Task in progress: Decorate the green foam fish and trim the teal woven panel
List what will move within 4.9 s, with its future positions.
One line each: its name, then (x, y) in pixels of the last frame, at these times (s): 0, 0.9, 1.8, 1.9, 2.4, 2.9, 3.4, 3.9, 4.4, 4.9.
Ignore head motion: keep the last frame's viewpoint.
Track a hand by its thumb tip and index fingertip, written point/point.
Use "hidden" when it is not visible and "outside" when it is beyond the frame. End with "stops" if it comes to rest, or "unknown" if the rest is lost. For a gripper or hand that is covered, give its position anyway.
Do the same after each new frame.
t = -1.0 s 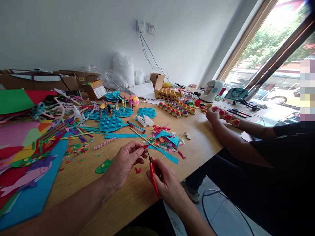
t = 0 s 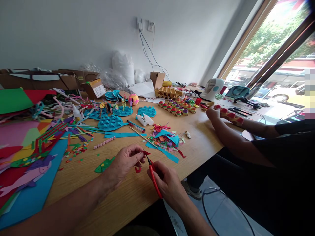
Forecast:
red-handled scissors: (154, 177) (154, 177) (153, 179) (153, 179) (153, 179) (153, 179) (156, 179) (160, 167) (164, 157) (164, 157)
red foam scrap: (146, 153) (146, 154) (142, 157) (141, 157) (140, 157) (141, 156) (145, 156) (143, 158) hidden hidden
tiny red foam dot: hidden hidden hidden hidden hidden hidden (138, 159) (125, 156) (117, 158) (112, 158)
left hand: (147, 154)/(146, 156) (145, 154)/(145, 156) (143, 158)/(142, 159) (143, 157)/(141, 159) (141, 156)/(139, 158) (143, 158)/(141, 160) (140, 160)/(138, 163) (125, 158)/(123, 160) (118, 159)/(116, 162) (113, 159)/(111, 163)

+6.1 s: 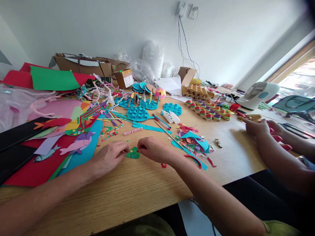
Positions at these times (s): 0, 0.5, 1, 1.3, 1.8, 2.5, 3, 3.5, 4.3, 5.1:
left hand: (124, 152)/(128, 155) (122, 155)/(128, 158) (121, 155)/(129, 157) (120, 155)/(128, 158) (119, 156)/(128, 158) (121, 155)/(128, 158) (121, 155)/(128, 158) (121, 155)/(129, 158) (114, 137)/(119, 139) (116, 127)/(117, 128)
right hand: (141, 150)/(139, 152) (137, 151)/(135, 153) (136, 151)/(135, 153) (136, 151)/(135, 152) (137, 151)/(136, 152) (137, 151)/(134, 153) (137, 150)/(133, 153) (137, 151)/(134, 154) (166, 163)/(163, 168) (175, 168)/(174, 175)

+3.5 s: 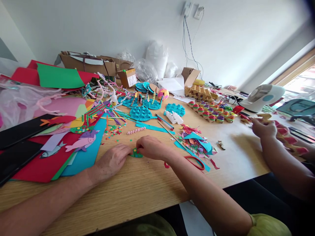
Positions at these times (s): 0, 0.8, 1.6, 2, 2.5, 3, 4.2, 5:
left hand: (125, 154)/(132, 157) (118, 136)/(123, 138) (119, 126)/(120, 127) (121, 126)/(118, 127) (120, 123)/(117, 123) (125, 126)/(122, 124) (125, 143)/(130, 147) (123, 154)/(131, 158)
right hand: (141, 150)/(137, 153) (169, 163)/(167, 168) (178, 169)/(177, 175) (177, 169)/(175, 175) (172, 168)/(171, 174) (145, 141)/(143, 143) (144, 147)/(141, 149) (144, 154)/(141, 156)

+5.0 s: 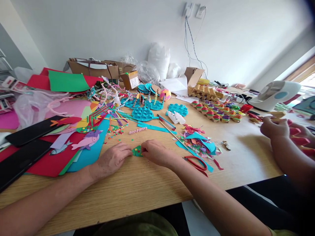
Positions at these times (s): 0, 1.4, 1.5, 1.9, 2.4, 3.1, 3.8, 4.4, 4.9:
left hand: (124, 153)/(133, 156) (124, 153)/(133, 157) (125, 153)/(133, 156) (125, 153)/(133, 157) (125, 153)/(133, 156) (122, 137)/(127, 138) (117, 124)/(120, 126) (112, 122)/(117, 124) (111, 130)/(114, 130)
right hand: (145, 153)/(142, 155) (142, 152)/(140, 154) (142, 151)/(141, 153) (141, 152)/(140, 153) (142, 151)/(141, 153) (142, 153)/(141, 157) (120, 172)/(125, 175) (118, 181)/(123, 183) (118, 183)/(123, 185)

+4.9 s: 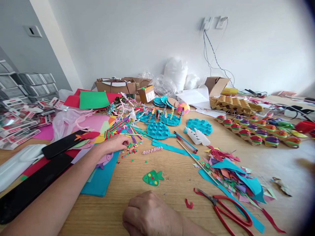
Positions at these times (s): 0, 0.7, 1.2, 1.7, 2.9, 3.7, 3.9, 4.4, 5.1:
small pink foam scrap: hidden hidden hidden hidden hidden hidden hidden (215, 147) (194, 159)
left hand: (125, 147)/(128, 147) (124, 141)/(127, 143) (119, 150)/(122, 152) unknown
right hand: (127, 221)/(132, 226) (126, 223)/(133, 227) (127, 224)/(132, 227) (131, 209)/(134, 215) (240, 199)/(233, 201) (205, 158)/(206, 158) (202, 157)/(205, 158) (215, 144)/(213, 149) (229, 212)/(230, 214)

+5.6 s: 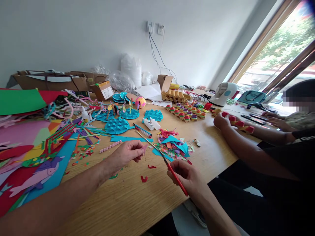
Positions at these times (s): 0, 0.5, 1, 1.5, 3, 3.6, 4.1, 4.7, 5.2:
red-handled scissors: (175, 176) (162, 179) (160, 175) (160, 179) (162, 178) (163, 179) (165, 180) stops
small pink foam scrap: (145, 147) (149, 148) (150, 151) (148, 155) (151, 152) (151, 154) (151, 155) stops
left hand: (147, 151)/(144, 154) (150, 152)/(148, 156) (152, 156)/(150, 159) (152, 156)/(148, 161) (153, 154)/(151, 158) (154, 157)/(152, 160) (154, 156)/(151, 159) (154, 160)/(152, 163) (155, 161)/(153, 164)
right hand: (166, 171)/(169, 174) (155, 171)/(160, 176) (154, 167)/(159, 174) (152, 171)/(158, 178) (154, 169)/(160, 177) (155, 170)/(161, 178) (157, 172)/(162, 180) stops

